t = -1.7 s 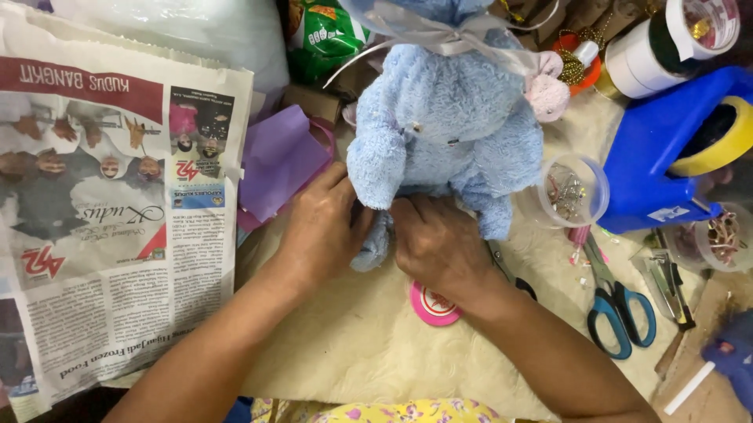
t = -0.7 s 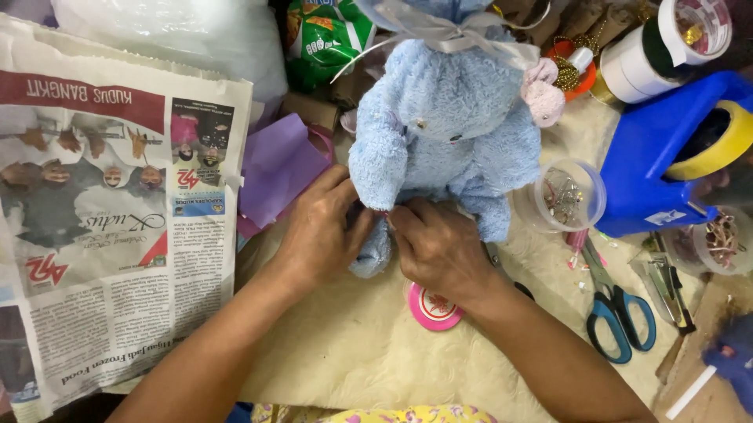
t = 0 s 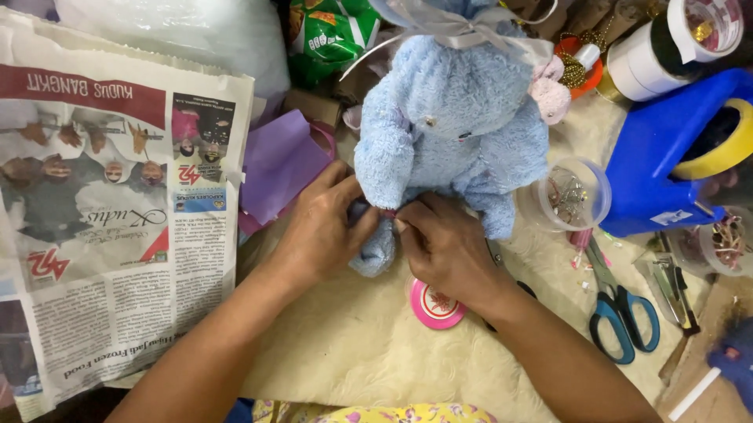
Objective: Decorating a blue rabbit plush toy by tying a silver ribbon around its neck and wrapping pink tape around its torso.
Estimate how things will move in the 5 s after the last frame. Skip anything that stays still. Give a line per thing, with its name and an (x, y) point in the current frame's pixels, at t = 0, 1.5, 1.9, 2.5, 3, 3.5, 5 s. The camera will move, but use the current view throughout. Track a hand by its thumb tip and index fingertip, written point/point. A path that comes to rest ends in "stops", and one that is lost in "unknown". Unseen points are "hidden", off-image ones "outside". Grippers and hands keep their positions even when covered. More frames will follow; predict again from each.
right hand: (400, 222)/(400, 221) (400, 214)/(395, 211) (404, 223)/(399, 216) (396, 222)/(397, 221) (397, 218)/(390, 209) (405, 219)/(413, 212) (423, 219)/(420, 208)

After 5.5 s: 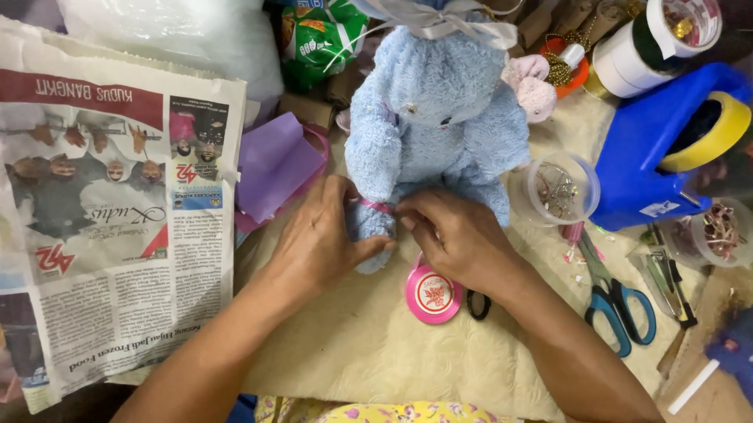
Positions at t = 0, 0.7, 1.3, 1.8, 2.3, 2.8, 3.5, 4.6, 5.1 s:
blue rabbit plush toy: (433, 134) (424, 129) (422, 137) (425, 143) (425, 143) (425, 143) (425, 143) (412, 132) (413, 129)
pink ribbon spool: (433, 293) (433, 293) (433, 293) (433, 293) (433, 293) (442, 317) (516, 236) (480, 193) (478, 194)
small black-handled scissors: (478, 295) (478, 295) (478, 295) (497, 267) (531, 264) (555, 315) stops
left hand: (384, 244)/(351, 198) (364, 230)/(341, 178) (357, 216)/(350, 172) (424, 295)/(425, 262) (409, 271)/(419, 262) (411, 276)/(410, 269) (437, 246)/(438, 251) (427, 235)/(427, 239) (404, 216)/(408, 217)
right hand: (411, 224)/(402, 215) (481, 214)/(491, 175) (488, 242)/(491, 207) (482, 280)/(492, 243) (479, 302)/(480, 282) (450, 326)/(460, 290) (523, 229)/(514, 203) (499, 194)/(495, 170) (493, 210)/(489, 197)

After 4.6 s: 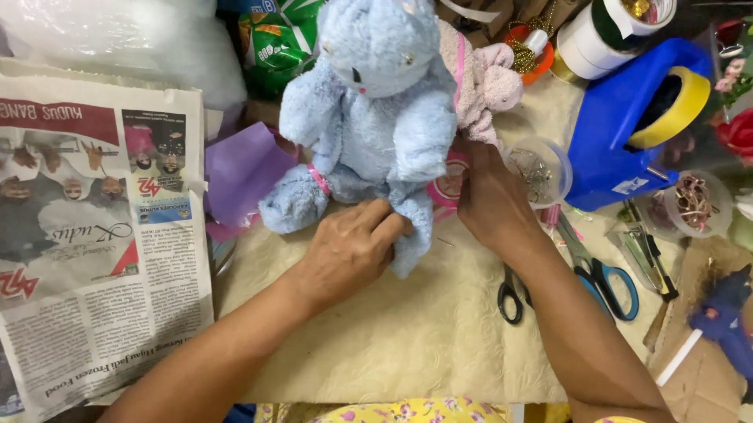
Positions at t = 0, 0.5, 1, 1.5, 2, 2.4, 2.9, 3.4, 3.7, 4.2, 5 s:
blue rabbit plush toy: (371, 123) (375, 121) (376, 120) (375, 115) (369, 121) (379, 128) (381, 128) (388, 133) stops
pink ribbon spool: (449, 180) (447, 181) (448, 172) (460, 155) (448, 169) hidden hidden hidden hidden hidden hidden
left hand: (399, 225)/(399, 229) (376, 208)/(381, 209) (378, 212)/(379, 214) (374, 207)/(370, 211) (363, 203)/(361, 205) (352, 209)/(352, 202) (362, 218)/(369, 215) (405, 201)/(410, 203) (408, 202)/(403, 207) (405, 207)/(404, 202) (405, 209)/(409, 209)
right hand: (469, 179)/(464, 156) (464, 196)/(459, 184) (437, 222)/(438, 215) (433, 191)/(444, 188) (434, 195)/(413, 196) (426, 206)/(406, 200) (423, 209)/(398, 199) (427, 206)/(409, 204) (427, 207)/(415, 201) (433, 200)/(421, 197) (435, 193)/(448, 163)

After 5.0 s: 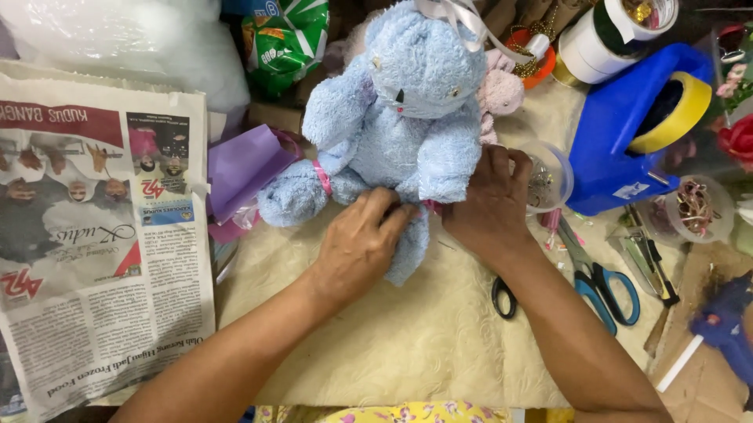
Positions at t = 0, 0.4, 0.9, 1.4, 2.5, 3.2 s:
blue rabbit plush toy: (394, 134) (394, 135) (397, 133) (398, 133) (406, 128) (414, 124)
pink ribbon spool: hidden hidden (502, 163) (538, 151) (386, 261) (370, 296)
left hand: (407, 213)/(411, 212) (406, 217)/(413, 210) (406, 210)/(411, 206) (416, 222)/(416, 200) (419, 224)/(418, 207) (405, 211)/(424, 201)
right hand: (437, 197)/(451, 167) (427, 208)/(450, 168) (497, 168)/(512, 158) (551, 153)/(558, 137) (400, 267)/(399, 249) (379, 294)/(367, 282)

